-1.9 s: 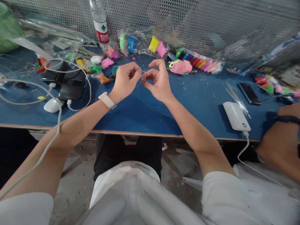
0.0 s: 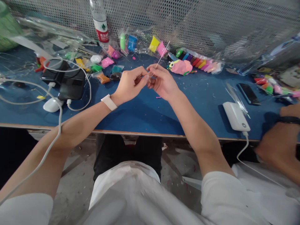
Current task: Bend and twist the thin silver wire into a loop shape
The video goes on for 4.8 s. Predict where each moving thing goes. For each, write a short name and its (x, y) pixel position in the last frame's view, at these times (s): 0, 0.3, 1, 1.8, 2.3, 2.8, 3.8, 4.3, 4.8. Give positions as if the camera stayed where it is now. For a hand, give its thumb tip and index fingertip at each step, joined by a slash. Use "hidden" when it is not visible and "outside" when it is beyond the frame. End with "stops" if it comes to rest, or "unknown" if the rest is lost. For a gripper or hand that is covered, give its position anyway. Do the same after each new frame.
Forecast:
thin silver wire: (152, 72) (151, 75) (149, 76) (151, 79) (150, 79) (150, 79) (150, 78) (152, 76) (153, 73)
left hand: (152, 78)/(145, 82) (150, 76)/(146, 82) (148, 69)/(142, 80) (147, 77)/(146, 80) (148, 77)/(147, 80) (147, 79)/(147, 80) (148, 77)/(147, 80) (149, 80)/(148, 82) (143, 83)/(149, 83)
right hand: (149, 65)/(148, 73) (149, 69)/(148, 71) (150, 67)/(150, 67) (154, 65)/(154, 66) (153, 66)/(154, 68) (152, 68)/(152, 68) (154, 64)/(153, 69) (149, 64)/(153, 71) (145, 70)/(152, 75)

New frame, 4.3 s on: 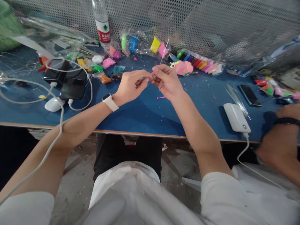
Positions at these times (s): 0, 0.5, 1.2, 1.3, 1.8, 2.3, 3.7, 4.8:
left hand: (151, 80)/(149, 82) (144, 84)/(150, 84) (144, 82)/(149, 82) (144, 83)/(149, 82) (149, 81)/(147, 79) (146, 73)/(145, 74) (149, 77)/(145, 79) (149, 73)/(145, 78)
right hand: (151, 64)/(154, 71) (146, 71)/(153, 76) (152, 70)/(151, 70) (152, 70)/(151, 69) (151, 72)/(151, 71) (150, 74)/(148, 72) (152, 72)/(148, 73) (157, 69)/(152, 69)

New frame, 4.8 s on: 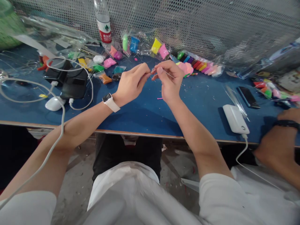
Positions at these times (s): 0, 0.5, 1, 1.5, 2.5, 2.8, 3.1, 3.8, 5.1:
thin silver wire: (153, 73) (153, 73) (153, 75) (151, 75) (149, 78) (147, 73) (145, 71) (146, 72) (147, 75)
left hand: (151, 74)/(146, 79) (149, 75)/(148, 81) (150, 80)/(148, 86) (147, 79)/(149, 81) (149, 78)/(146, 81) (147, 71)/(143, 77) (143, 67)/(142, 73) (145, 70)/(144, 75) (148, 66)/(146, 76)
right hand: (159, 70)/(153, 70) (159, 66)/(152, 67) (155, 67)/(151, 72) (156, 66)/(152, 71) (142, 75)/(144, 82) (151, 66)/(150, 66) (144, 76)/(158, 58) (144, 78)/(145, 74) (144, 81)/(147, 78)

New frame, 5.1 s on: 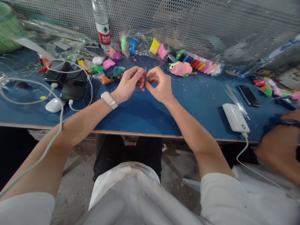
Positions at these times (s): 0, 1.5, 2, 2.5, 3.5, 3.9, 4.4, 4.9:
left hand: (147, 66)/(145, 76) (144, 78)/(141, 83) (145, 78)/(140, 83) (145, 82)/(140, 84) (148, 84)/(142, 88) (148, 85)/(143, 88) (150, 86)/(143, 89) (148, 82)/(142, 87)
right hand: (143, 81)/(146, 78) (146, 75)/(146, 76) (146, 76)/(145, 77) (145, 76)/(148, 78) (150, 67)/(148, 77) (151, 69)/(148, 77) (149, 72)/(148, 78) (147, 74)/(148, 74)

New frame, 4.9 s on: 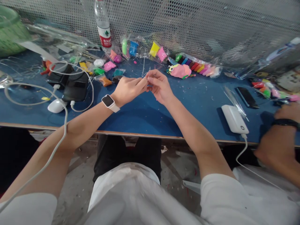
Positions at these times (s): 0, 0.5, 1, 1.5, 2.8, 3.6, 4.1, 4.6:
thin silver wire: (144, 73) (148, 72) (147, 75) (145, 74) (148, 76) (148, 81) (150, 81) (152, 83)
left hand: (148, 84)/(142, 88) (145, 78)/(142, 81) (144, 77)/(143, 79) (142, 76)/(142, 77) (145, 81)/(142, 84) (145, 81)/(146, 80) (145, 81)/(145, 79) (146, 79)/(147, 81)
right hand: (147, 77)/(147, 76) (143, 80)/(144, 76) (144, 77)/(145, 77) (141, 81)/(146, 79) (149, 74)/(149, 75) (153, 70)/(150, 75) (154, 70)/(153, 75) (154, 73)/(155, 78)

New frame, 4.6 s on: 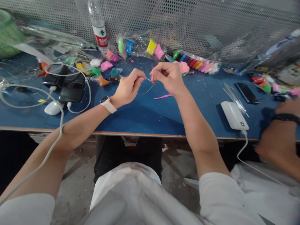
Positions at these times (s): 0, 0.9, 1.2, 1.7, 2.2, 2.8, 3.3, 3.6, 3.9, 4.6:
thin silver wire: (149, 81) (146, 79) (146, 79) (143, 78) (141, 77) (142, 76) (142, 73) (141, 74) stops
left hand: (142, 78)/(144, 80) (144, 76)/(140, 81) (145, 79)/(142, 80) (138, 79)/(141, 79) (139, 79)/(140, 79) (139, 78)/(139, 77) stops
right hand: (150, 71)/(151, 76) (145, 74)/(151, 76) (145, 77)/(151, 77) (143, 75)/(144, 81) (141, 78)/(143, 85) (143, 70)/(146, 84) (144, 70)/(141, 79) (143, 71)/(141, 77) (141, 76)/(138, 77) (140, 78)/(136, 77)

